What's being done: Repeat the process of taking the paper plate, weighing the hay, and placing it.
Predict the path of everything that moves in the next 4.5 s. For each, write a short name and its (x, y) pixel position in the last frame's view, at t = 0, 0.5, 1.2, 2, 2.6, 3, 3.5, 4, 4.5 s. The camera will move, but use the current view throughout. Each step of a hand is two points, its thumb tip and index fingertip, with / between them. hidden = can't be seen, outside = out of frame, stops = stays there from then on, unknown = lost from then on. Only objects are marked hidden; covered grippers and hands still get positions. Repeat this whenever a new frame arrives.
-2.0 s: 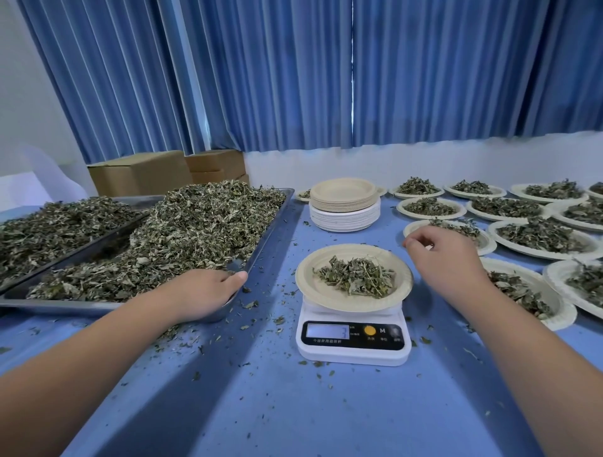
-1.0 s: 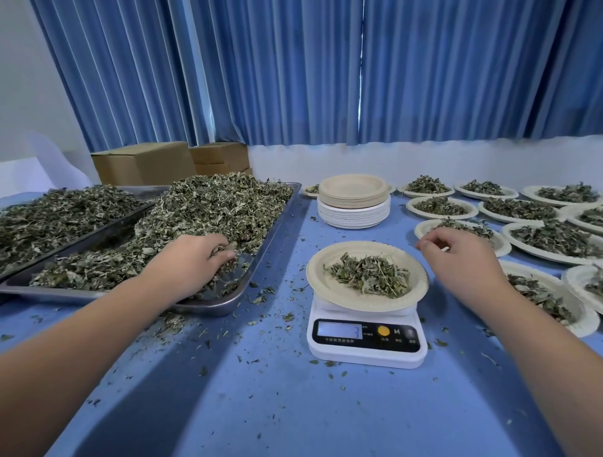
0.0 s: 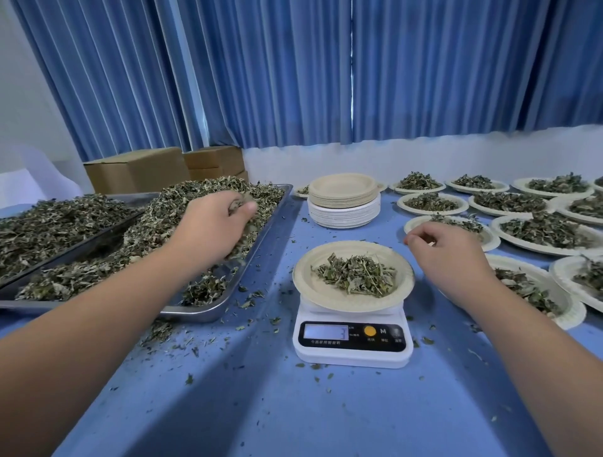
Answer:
beige paper plate: (353, 276) (353, 276) (353, 276) (353, 276) (352, 277) (351, 273) (450, 272) outside hidden
handful of dried leaves: (240, 207) (339, 253) (349, 255) (349, 255) hidden hidden hidden hidden hidden
left hand: (254, 201)/(252, 220) (355, 197)/(343, 216) (321, 200)/(327, 219) (292, 226)/(300, 218) (288, 257)/(288, 247) (295, 272)/(308, 271) (382, 269)/(398, 267) outside unknown
right hand: (411, 236)/(403, 245) (410, 235)/(406, 246) (409, 238)/(404, 250) (407, 240)/(398, 248) (403, 239)/(426, 270) (406, 247)/(415, 274) (527, 261)/(515, 268) unknown

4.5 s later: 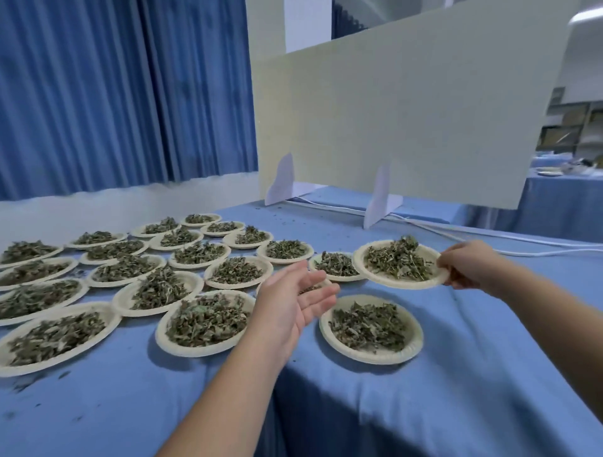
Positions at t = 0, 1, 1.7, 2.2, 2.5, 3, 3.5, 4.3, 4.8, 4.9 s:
beige paper plate: (400, 264) (413, 290) hidden hidden hidden hidden hidden hidden hidden hidden
left hand: (308, 269)/(312, 262) (265, 282)/(273, 272) outside outside outside outside outside outside outside outside
right hand: (446, 267)/(441, 270) (411, 263)/(418, 276) outside outside outside outside outside outside outside outside

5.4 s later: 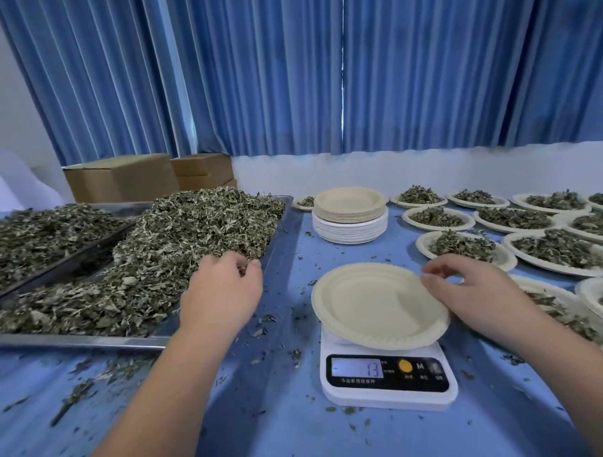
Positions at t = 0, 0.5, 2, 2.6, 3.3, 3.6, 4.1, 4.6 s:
left hand: (253, 257)/(247, 261) (248, 270)/(226, 280) (268, 275)/(250, 288) (219, 245)/(233, 248) (267, 216)/(253, 231) (262, 251)/(248, 261) (255, 275)/(232, 297) (263, 303)/(242, 319)
right hand: (421, 274)/(419, 273) (442, 268)/(435, 270) (456, 370)/(489, 390) (458, 302)/(436, 314) (454, 297)/(441, 310) (457, 290)/(447, 306) (455, 289)/(440, 297) (455, 287)/(451, 305)

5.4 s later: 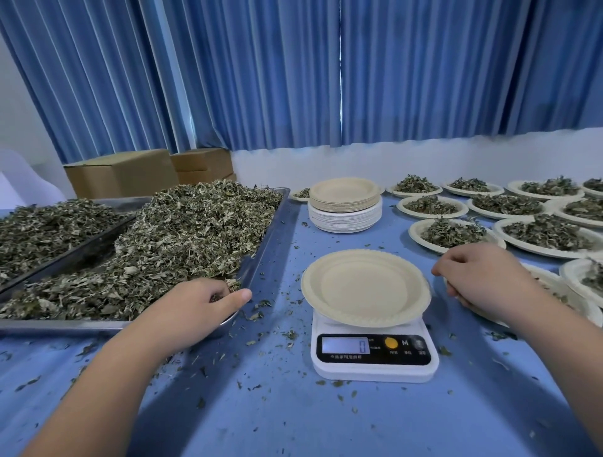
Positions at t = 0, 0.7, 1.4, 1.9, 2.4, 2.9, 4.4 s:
handful of dried leaves: (229, 287) (201, 237) (371, 281) (366, 283) stops
handful of dried leaves: hidden hidden hidden hidden hidden (214, 307) (270, 233)
left hand: (249, 288)/(227, 312) (226, 218)/(224, 246) (412, 272)/(395, 254) (311, 207)/(312, 214) (253, 248)/(240, 248) (244, 277)/(242, 288) (286, 205)/(270, 236)
right hand: (444, 267)/(436, 283) (451, 264)/(449, 272) (447, 258)/(444, 269) (446, 260)/(441, 271) (441, 261)/(438, 270) (444, 264)/(436, 275) (438, 264)/(428, 275)

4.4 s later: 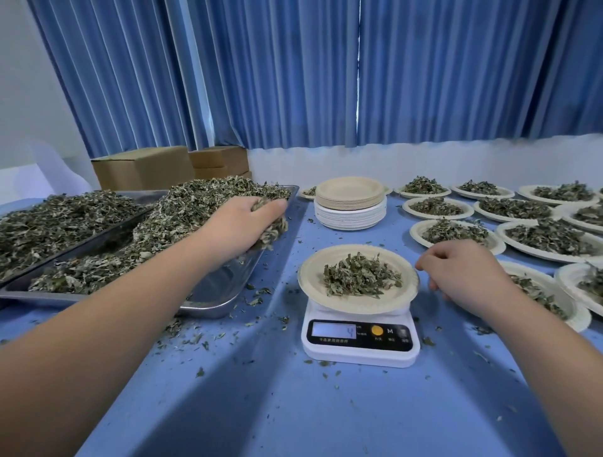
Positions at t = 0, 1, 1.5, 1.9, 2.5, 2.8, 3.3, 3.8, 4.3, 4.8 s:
handful of dried leaves: (269, 224) (359, 269) (359, 269) (359, 269) hidden hidden hidden hidden hidden hidden
small clump of dried leaves: hidden hidden hidden hidden (368, 259) (364, 255) (278, 223) (230, 273) stops
left hand: (286, 199)/(270, 227) (350, 195)/(340, 221) (288, 223)/(298, 247) (323, 243)/(332, 242) (382, 255)/(379, 249) (367, 247)/(377, 245) (274, 217)/(284, 204) (231, 234)/(233, 231) (249, 238)/(258, 237) (287, 239)/(297, 239)
right hand: (430, 260)/(420, 271) (422, 254)/(419, 269) (436, 253)/(429, 265) (431, 256)/(421, 267) (433, 250)/(429, 258) (433, 249)/(430, 259) (432, 252)/(429, 262) (429, 256)/(419, 268) stops

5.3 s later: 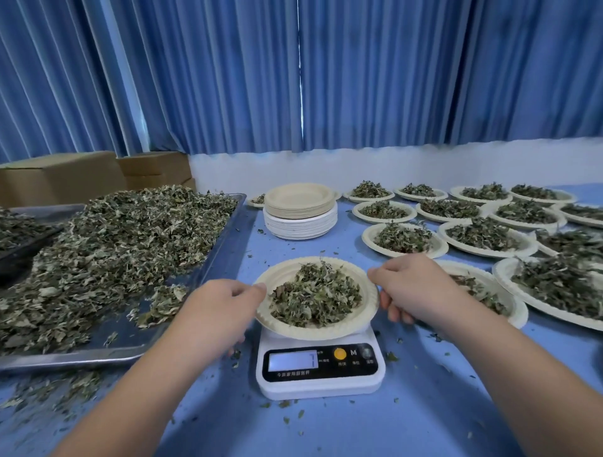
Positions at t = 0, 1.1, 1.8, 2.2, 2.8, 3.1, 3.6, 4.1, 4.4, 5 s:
beige paper plate: (316, 298) (483, 222) (470, 248) (471, 249) hidden hidden hidden hidden hidden hidden
left hand: (260, 279)/(255, 307) (396, 232)/(398, 219) (377, 242)/(386, 229) (306, 251)/(320, 237) (262, 255)/(268, 247) (255, 254)/(264, 249) stops
right hand: (370, 270)/(380, 301) (547, 233)/(543, 237) (521, 250)/(524, 255) (483, 231)/(478, 239) (298, 197)/(299, 189) (299, 206)/(297, 213) (300, 201)/(296, 208) (299, 204)/(295, 210) (300, 205)/(301, 212) (299, 187)/(302, 197)

